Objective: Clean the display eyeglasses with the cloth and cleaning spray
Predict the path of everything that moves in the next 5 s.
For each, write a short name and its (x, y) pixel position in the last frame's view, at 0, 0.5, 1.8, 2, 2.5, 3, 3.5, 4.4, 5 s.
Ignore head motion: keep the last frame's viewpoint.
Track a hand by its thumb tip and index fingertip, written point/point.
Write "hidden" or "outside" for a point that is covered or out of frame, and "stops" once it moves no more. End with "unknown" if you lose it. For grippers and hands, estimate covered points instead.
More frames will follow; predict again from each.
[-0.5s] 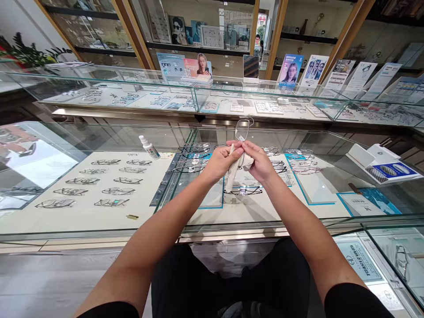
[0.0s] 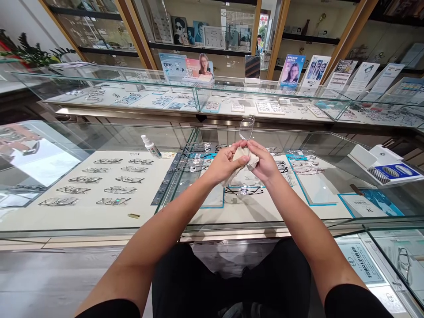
beige cleaning cloth: (242, 158) (245, 157) (242, 163) (240, 165) (250, 164) (248, 165) (240, 156) (218, 103) (214, 111)
thin silver-frame eyeglasses: (246, 137) (250, 136) (248, 139) (247, 139) (249, 137) (246, 137) (253, 133) (242, 88) (242, 108)
left hand: (252, 158)/(249, 153) (253, 162)/(254, 153) (247, 150)/(245, 154) (244, 147)/(245, 157) (249, 153)/(247, 161) (254, 160)/(246, 162) (233, 139)/(236, 149) (247, 122)/(238, 49) (247, 126)/(243, 93)
right hand: (246, 143)/(242, 145) (251, 140)/(249, 143) (243, 146)/(234, 148) (244, 146)/(235, 148) (249, 141)/(241, 142) (246, 142)/(238, 143) (251, 138)/(243, 137) (259, 98)/(262, 120) (259, 106)/(261, 122)

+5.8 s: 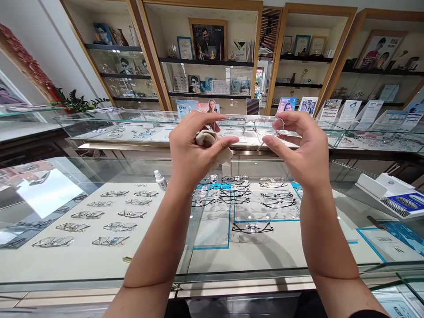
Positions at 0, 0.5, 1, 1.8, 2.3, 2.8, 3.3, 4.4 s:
beige cleaning cloth: (208, 140) (219, 147) (221, 147) stops
thin silver-frame eyeglasses: (249, 128) (251, 125) (251, 122) (246, 119) stops
left hand: (238, 138)/(228, 121) (239, 135)/(228, 115) (242, 133)/(223, 112) (236, 126)/(213, 115) (238, 129)/(213, 116) (241, 132)/(212, 117) (243, 137)/(225, 115) (236, 128)/(216, 115)

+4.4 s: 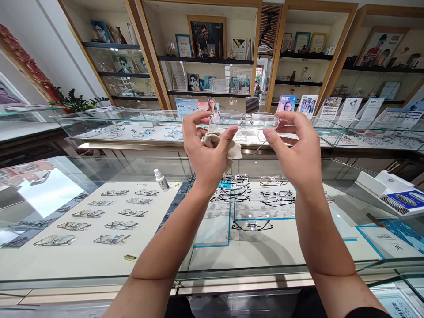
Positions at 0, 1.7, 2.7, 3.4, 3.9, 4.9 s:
thin silver-frame eyeglasses: (244, 120) (243, 120) (245, 117) (241, 119) (239, 113) (234, 115)
left hand: (235, 126)/(214, 114) (238, 132)/(214, 113) (235, 127)/(214, 116) (237, 126)/(210, 110) (231, 123)/(208, 104) (227, 127)/(200, 101)
right hand: (266, 131)/(272, 117) (265, 133)/(266, 118) (269, 128)/(273, 113) (270, 131)/(269, 113) (269, 128)/(271, 105) (259, 132)/(264, 106)

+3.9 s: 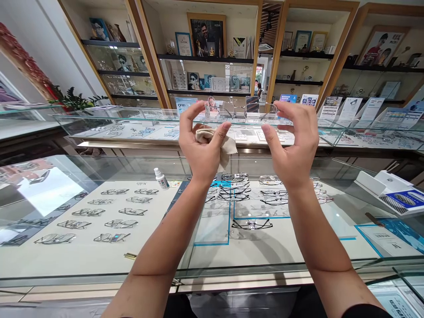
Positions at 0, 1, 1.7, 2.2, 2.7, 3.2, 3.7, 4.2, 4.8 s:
beige cleaning cloth: (219, 144) (217, 144) (218, 144) (220, 145) (222, 148) (224, 149) (226, 151) (219, 180) (220, 179)
thin silver-frame eyeglasses: (239, 112) (234, 114) (235, 115) (237, 117) (239, 119) (238, 120) (240, 117) (234, 158) (236, 169)
left hand: (231, 122)/(208, 103) (227, 126)/(199, 99) (230, 125)/(195, 101) (232, 128)/(200, 102) (235, 126)/(208, 104) (234, 126)/(206, 100) (234, 124)/(209, 101) (241, 141)/(246, 146) (250, 155)/(244, 161)
right hand: (269, 127)/(271, 104) (258, 130)/(264, 105) (277, 118)/(267, 113) (277, 120)/(265, 107) (278, 118)/(269, 106) (269, 124)/(262, 121) (290, 114)/(271, 113) (243, 167)/(234, 142) (245, 167)/(235, 163)

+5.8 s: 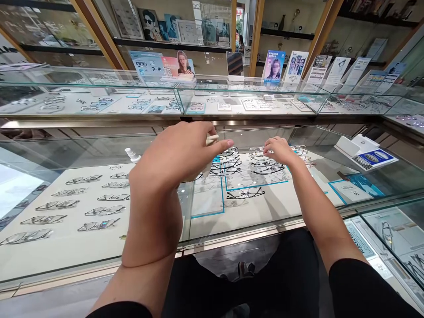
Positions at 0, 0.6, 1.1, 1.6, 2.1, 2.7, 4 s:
beige cleaning cloth: (211, 140) (214, 143) (222, 147) (229, 149) (223, 166) hidden (208, 175)
dark-frame eyeglasses: hidden hidden (270, 157) (267, 135) (247, 133) (231, 157) (235, 160)
left hand: (232, 143)/(217, 148) (238, 148)/(217, 154) (244, 153)/(221, 157) (249, 156)/(229, 159) (242, 139)/(242, 149) unknown
right hand: (265, 154)/(264, 156) (265, 156)/(264, 158) (266, 152)/(260, 157) (271, 140)/(264, 137) (258, 150)/(250, 131) (242, 169)/(231, 160) (250, 161)/(253, 164)

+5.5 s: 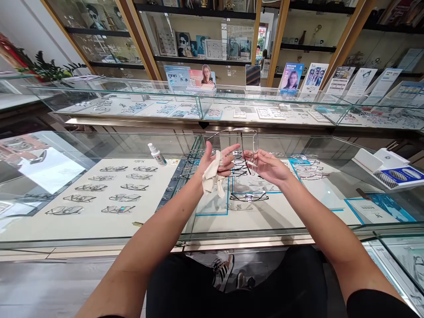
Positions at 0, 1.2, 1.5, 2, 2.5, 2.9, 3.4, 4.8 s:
beige cleaning cloth: (213, 176) (223, 169) (225, 164) (214, 166) (220, 169) (219, 173) stops
dark-frame eyeglasses: (248, 152) (264, 146) (266, 147) (266, 147) (268, 146) (279, 139) (283, 142) (248, 167)
small white spray bottle: (157, 155) (157, 155) (157, 155) (157, 155) (157, 155) (153, 152) (148, 149) (231, 163)
left hand: (219, 138)/(239, 147) (224, 159)/(226, 151) (228, 156)/(224, 153) (226, 158)/(220, 156) (212, 153)/(212, 154) (163, 143)/(137, 135) (156, 149)/(154, 146) (238, 149)/(232, 170)
right hand: (256, 154)/(257, 159) (274, 139)/(275, 139) (274, 139)/(275, 139) (273, 139)/(274, 138) (275, 138)/(276, 138) (282, 134)/(283, 136) (286, 134)/(287, 136) (243, 166)/(245, 168)

